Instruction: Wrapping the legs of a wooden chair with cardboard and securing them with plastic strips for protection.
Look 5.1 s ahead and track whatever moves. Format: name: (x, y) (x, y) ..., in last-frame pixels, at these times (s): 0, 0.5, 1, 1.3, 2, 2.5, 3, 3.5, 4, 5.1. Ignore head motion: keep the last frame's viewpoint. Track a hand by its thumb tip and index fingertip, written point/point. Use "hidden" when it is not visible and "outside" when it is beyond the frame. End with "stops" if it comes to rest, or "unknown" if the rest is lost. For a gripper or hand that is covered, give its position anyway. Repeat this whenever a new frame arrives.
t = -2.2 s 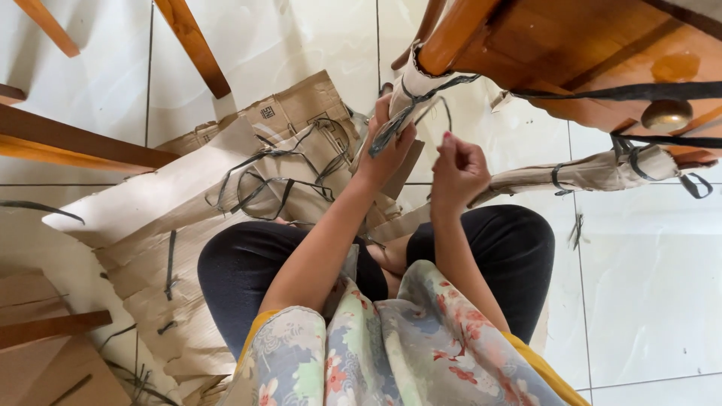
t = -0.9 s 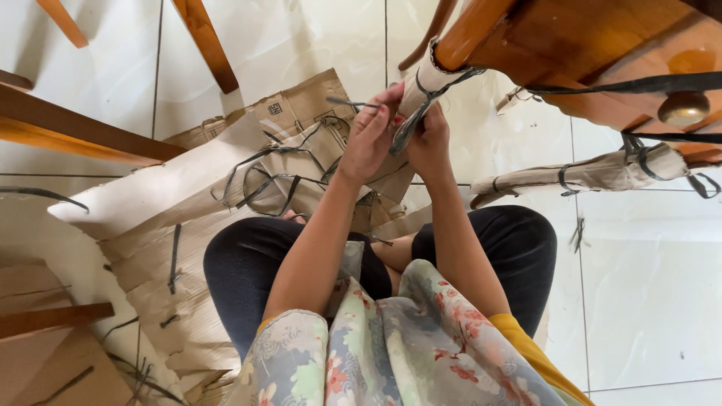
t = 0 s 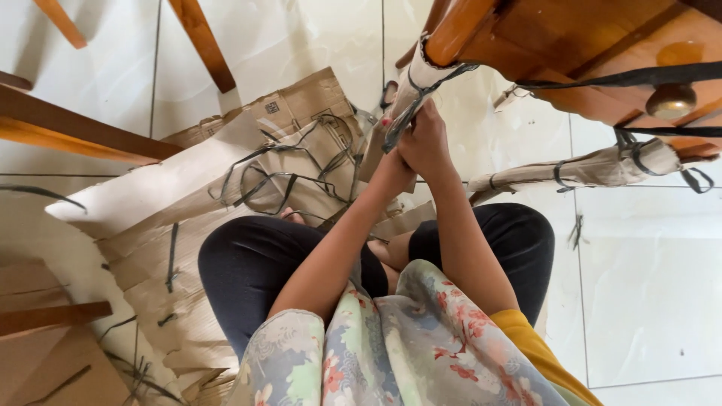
short black plastic strip: (397, 141) (407, 137) (407, 143) (409, 146) (422, 123) (421, 125) (422, 132) (415, 130) (409, 126) (421, 131)
left hand: (417, 160)/(413, 168) (425, 159)/(419, 165) (423, 159)/(415, 163) (395, 158)/(402, 132) (421, 115)/(412, 129) (416, 115)/(411, 119) (423, 127)/(417, 122) (412, 135)/(412, 134) (410, 139)/(407, 138) (418, 148)/(416, 135)
right hand: (386, 121)/(401, 103) (412, 125)/(417, 102) (412, 119)/(418, 120) (429, 116)/(420, 125) (440, 121)/(430, 125) (430, 144)/(423, 140) (446, 145)/(447, 144) (414, 125)/(423, 118) (418, 125)/(416, 119) (443, 135)/(434, 124)

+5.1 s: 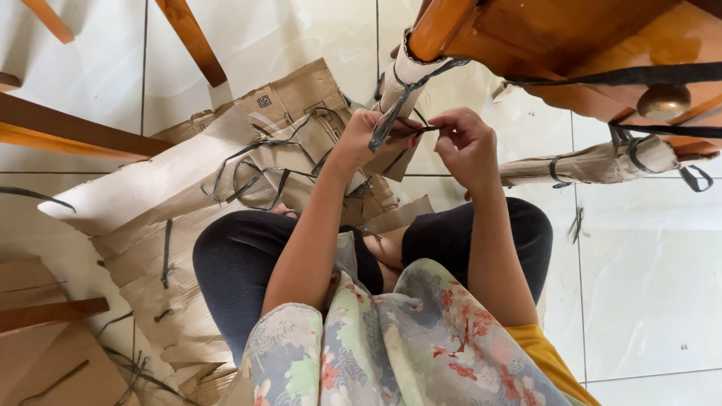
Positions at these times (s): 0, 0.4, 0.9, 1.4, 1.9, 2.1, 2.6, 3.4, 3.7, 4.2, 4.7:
short black plastic strip: (420, 129) (418, 131) (409, 136) (412, 120) (413, 111) (415, 114) (419, 113) (419, 111) (423, 115) (408, 121) (416, 118)
left hand: (417, 146)/(414, 133) (400, 147)/(409, 136) (394, 144)/(398, 140) (383, 125)/(379, 126) (383, 136)/(385, 143) (369, 151)/(380, 158) (396, 109)/(416, 123) (404, 134)/(409, 138) (409, 138)/(411, 130) (412, 126)/(410, 120) (420, 128)/(415, 122)
right hand: (442, 133)/(433, 122) (430, 136)/(435, 137) (464, 146)/(448, 172) (419, 139)/(438, 156) (415, 108)/(432, 126) (417, 111)/(436, 130) (423, 114)/(430, 131) (429, 93)/(440, 121) (451, 114)/(460, 145) (396, 168)/(393, 188) (454, 136)/(450, 121)

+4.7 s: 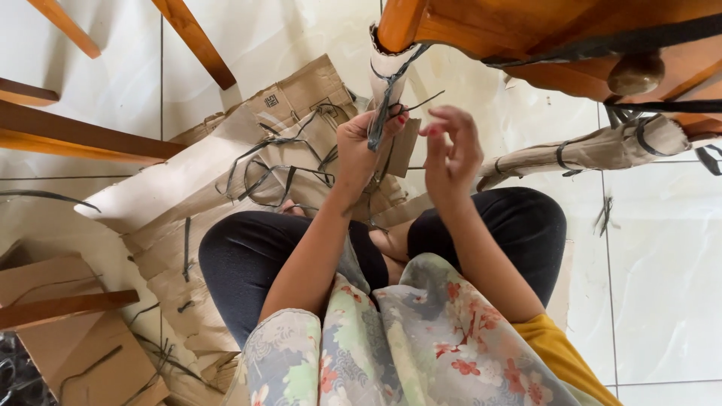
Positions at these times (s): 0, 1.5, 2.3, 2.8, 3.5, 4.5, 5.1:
short black plastic strip: (403, 109) (395, 113) (398, 111) (400, 112) (401, 113) (394, 108) (386, 106)
left hand: (407, 119)/(402, 113) (398, 128)/(395, 120) (395, 121)/(396, 137) (391, 117)/(391, 133) (406, 122)/(400, 114) (356, 105)/(357, 130) (328, 129)/(331, 116)
right hand: (436, 124)/(434, 110) (396, 121)/(398, 111) (402, 116)/(404, 109) (407, 111)/(415, 107) (406, 117)/(411, 111) (417, 97)/(413, 99) (404, 108)/(416, 106)

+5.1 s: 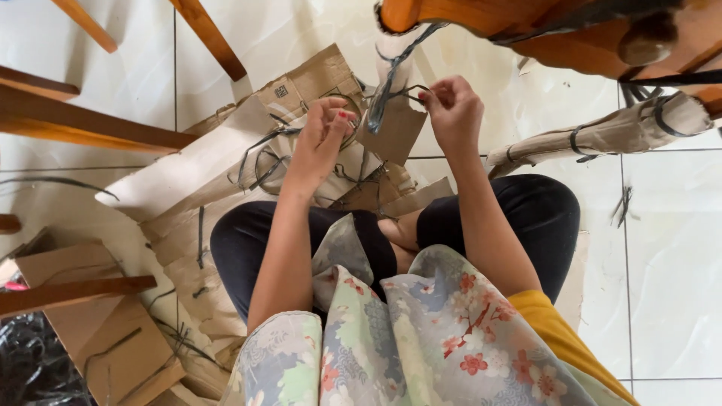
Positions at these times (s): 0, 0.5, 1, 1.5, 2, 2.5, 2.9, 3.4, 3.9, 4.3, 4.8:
looped black plastic strip: (276, 166) (276, 166) (282, 150) (361, 152) (386, 178) (430, 186) (390, 134) (391, 136) (398, 134) stops
left hand: (342, 116)/(345, 103) (386, 220)/(380, 218) (387, 219)/(381, 222) (368, 169)/(353, 159) (381, 183)/(382, 192) (375, 134)/(346, 118) (384, 140)/(372, 118) (364, 136)/(363, 138) (365, 126)/(370, 126) (372, 116)/(370, 113) (397, 123)/(388, 99)
right hand: (420, 94)/(433, 92) (345, 174)/(347, 172) (294, 154)/(287, 155) (360, 147)/(360, 143) (386, 182)/(369, 160) (450, 179)/(459, 171) (391, 151)/(413, 154) (410, 127)/(413, 133) (409, 111)/(408, 111) (397, 117)/(408, 114) (401, 119)/(411, 113)

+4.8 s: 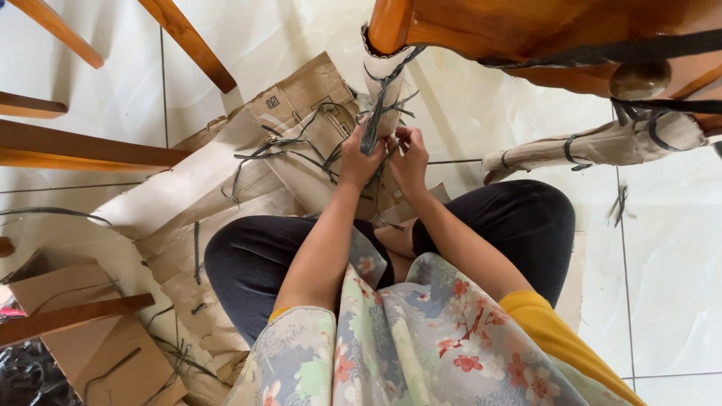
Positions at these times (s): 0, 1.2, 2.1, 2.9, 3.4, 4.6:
looped black plastic strip: (386, 149) (382, 150) (375, 139) (379, 131) (378, 134) (381, 157)
left hand: (383, 141)/(372, 118) (381, 146)/(372, 112) (358, 116)/(364, 115) (377, 132)/(369, 118) (373, 131)/(356, 110) (388, 161)/(396, 164)
right hand: (386, 137)/(396, 131) (382, 135)/(383, 124) (401, 135)/(393, 118) (394, 114)/(393, 114) (375, 123)/(379, 130) (369, 124)/(384, 120)

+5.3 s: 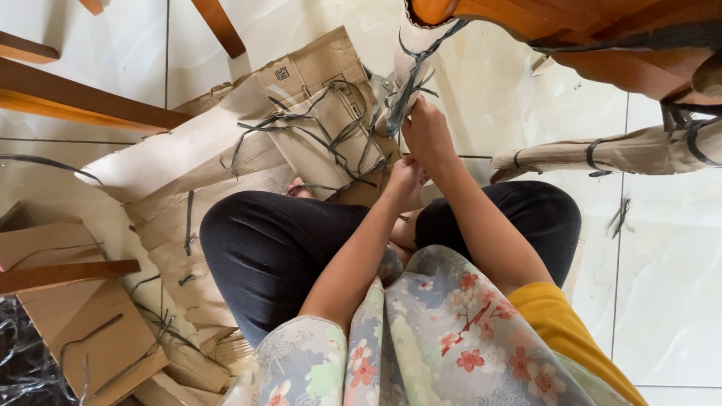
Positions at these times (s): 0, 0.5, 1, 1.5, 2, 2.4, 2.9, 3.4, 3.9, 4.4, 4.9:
looped black plastic strip: (400, 147) (404, 140) (406, 114) (415, 117) (411, 122) (404, 120) (401, 130) (401, 119) (400, 120) stops
left hand: (425, 156)/(428, 156) (393, 148)/(391, 130) (404, 110)/(400, 115) (409, 113)/(402, 116) (412, 116)/(403, 117) (407, 121)/(404, 125) (401, 129)/(401, 131) (406, 126)/(401, 128) (406, 123)/(406, 135) (383, 126)/(395, 132) (365, 109)/(379, 118)
right hand: (404, 119)/(412, 109) (409, 114)/(415, 116) (419, 118)/(415, 118) (417, 135)/(417, 142) (409, 128)/(414, 131) (409, 116)/(405, 115) (402, 116)/(404, 113) (403, 116)/(400, 117) (407, 119)/(402, 123) (405, 133)/(408, 143) (407, 132)/(412, 140)

